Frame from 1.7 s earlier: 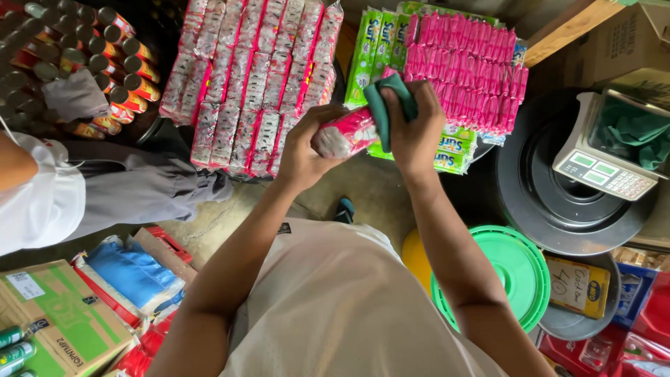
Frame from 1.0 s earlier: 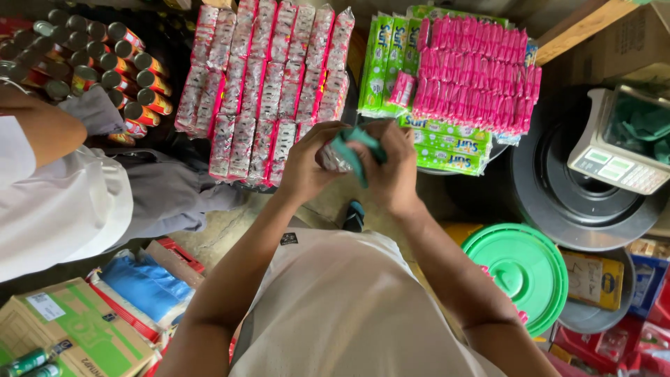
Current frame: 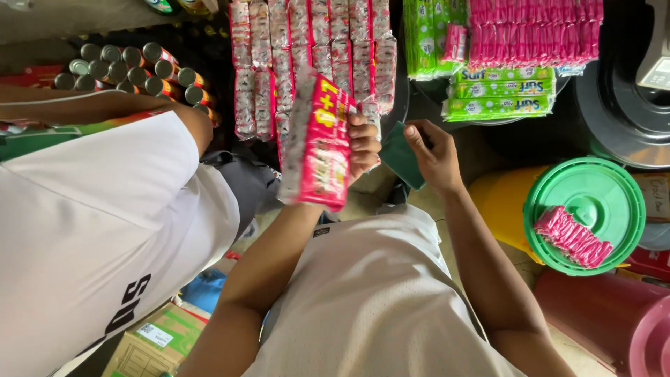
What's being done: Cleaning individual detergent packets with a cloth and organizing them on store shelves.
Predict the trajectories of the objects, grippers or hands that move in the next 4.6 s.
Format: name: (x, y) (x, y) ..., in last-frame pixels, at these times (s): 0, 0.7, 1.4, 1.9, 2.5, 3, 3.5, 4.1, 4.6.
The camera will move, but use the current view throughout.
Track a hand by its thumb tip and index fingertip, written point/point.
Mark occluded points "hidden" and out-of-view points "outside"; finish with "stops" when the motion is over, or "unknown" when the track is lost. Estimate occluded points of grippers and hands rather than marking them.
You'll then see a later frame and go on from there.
teal cleaning cloth: (401, 155) (431, 167) (479, 147) (437, 133) (377, 66) outside hidden hidden hidden
pink Speed detergent multipack: (318, 141) (359, 101) (401, 109) (389, 106) (323, 23) hidden hidden hidden hidden
left hand: (344, 116)/(350, 126) (350, 92)/(375, 76) (385, 106)/(398, 96) (357, 92)/(391, 89) outside unknown
right hand: (408, 128)/(404, 131) (430, 137)/(406, 124) (462, 119)/(449, 119) (422, 127)/(414, 104) (343, 93)/outside unknown

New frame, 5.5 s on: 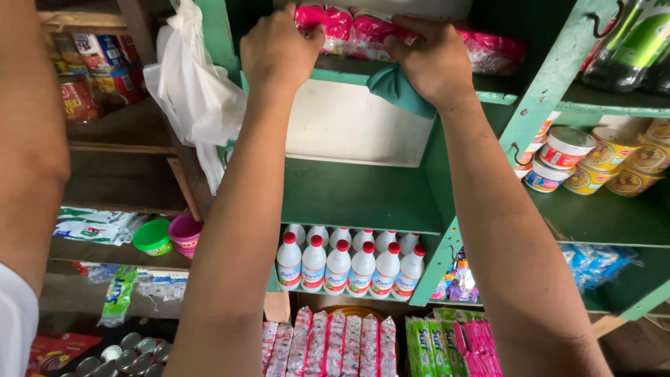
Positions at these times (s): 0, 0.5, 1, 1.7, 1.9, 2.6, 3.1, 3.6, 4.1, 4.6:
teal cleaning cloth: (398, 90) (398, 91) (401, 288) outside outside outside outside outside outside outside
right hand: (389, 43)/(399, 19) (392, 39)/(400, 21) (430, 242)/(408, 250) outside outside outside outside outside outside outside

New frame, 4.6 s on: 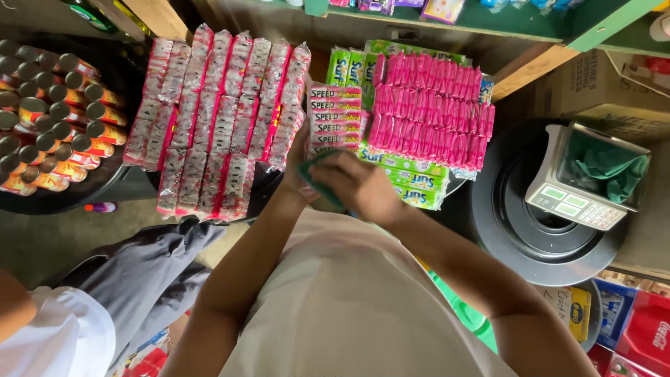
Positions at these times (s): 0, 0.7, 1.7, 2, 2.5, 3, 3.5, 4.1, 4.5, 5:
teal cleaning cloth: (319, 178) (311, 126) (197, 149) (256, 85) (323, 114) (360, 174) (312, 171) (163, 148) (153, 111) (207, 67)
pink Speed detergent multipack: (334, 136) (299, 146) (231, 109) (238, 134) (303, 143) (362, 147) (348, 112) (191, 83) (199, 95) (199, 104)
left hand: (306, 120)/(344, 116) (271, 128)/(309, 128) (201, 91)/(247, 94) (220, 103)/(258, 102) (286, 116)/(317, 119) (334, 117)/(384, 131) (315, 120)/(340, 116) (134, 71)/(195, 49) (160, 80)/(204, 69) (165, 84)/(205, 73)
right hand: (333, 180)/(319, 168) (319, 126)/(311, 118) (215, 145)/(203, 138) (264, 77)/(259, 69) (335, 112)/(330, 108) (374, 162)/(371, 154) (328, 171)/(318, 159) (186, 144)/(166, 125) (166, 100)/(160, 86) (218, 60)/(214, 51)

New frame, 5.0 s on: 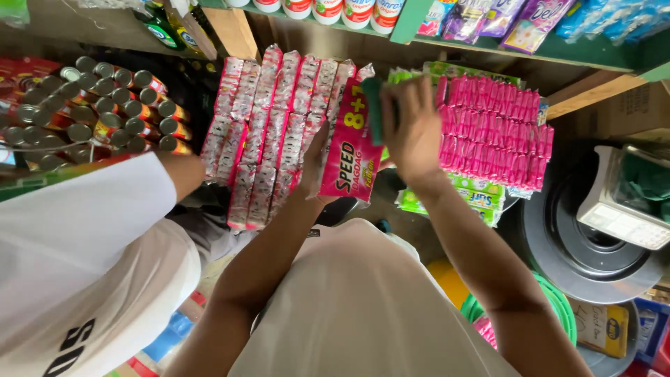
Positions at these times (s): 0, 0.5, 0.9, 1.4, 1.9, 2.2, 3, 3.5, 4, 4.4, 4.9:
teal cleaning cloth: (374, 109) (445, 102) (440, 148) (420, 159) (476, 133) (450, 141) (469, 155) (507, 175) (584, 180) (620, 176) (652, 188)
pink Speed detergent multipack: (353, 141) (391, 148) (402, 142) (410, 139) (417, 115) (408, 122) (423, 125) (452, 135) (534, 189) (581, 182) (600, 187)
left hand: (318, 122)/(361, 113) (374, 116)/(413, 112) (401, 133)/(422, 132) (405, 135)/(434, 135) (396, 102)/(442, 98) (399, 104)/(427, 107) (402, 106)/(441, 111) (424, 123)/(457, 117) (535, 214)/(535, 153) (570, 223)/(593, 165) (585, 224)/(626, 177)
right hand: (384, 102)/(387, 95) (448, 99)/(455, 93) (448, 143)/(457, 135) (432, 154)/(439, 147) (499, 121)/(491, 124) (465, 131)/(470, 125) (472, 156)/(471, 146) (517, 177)/(517, 174) (594, 153)/(600, 153) (634, 163)/(630, 164) outside

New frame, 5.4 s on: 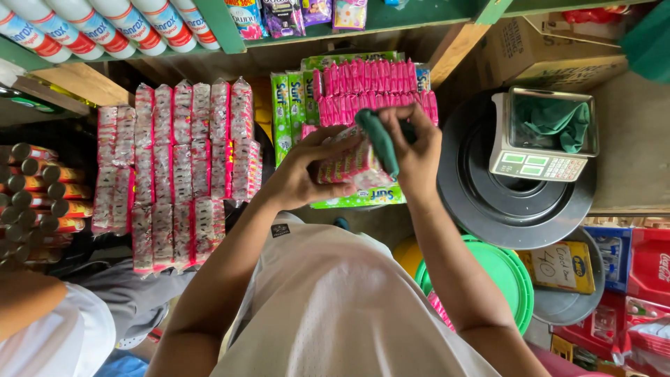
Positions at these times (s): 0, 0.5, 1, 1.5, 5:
teal cleaning cloth: (379, 138) (382, 145) (387, 158) (334, 180) hidden
pink Speed detergent multipack: (351, 162) (354, 171) (355, 181) (263, 147) hidden
left hand: (353, 196)/(359, 143) (350, 203)/(355, 151) (350, 211)/(358, 162) (225, 136)/(275, 125) outside
right hand: (385, 115)/(383, 118) (383, 129)/(382, 130) (386, 138)/(383, 139) (335, 151)/(335, 154) unknown

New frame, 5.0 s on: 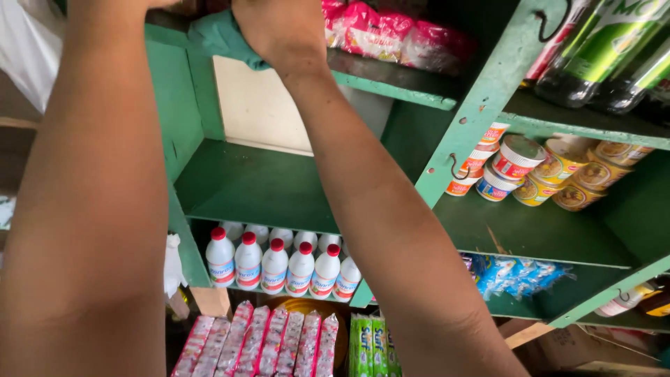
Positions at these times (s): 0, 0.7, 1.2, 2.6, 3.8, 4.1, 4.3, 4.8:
teal cleaning cloth: hidden (206, 27) (347, 296) outside outside outside outside outside
left hand: (53, 95)/(57, 96) outside outside outside outside outside outside outside

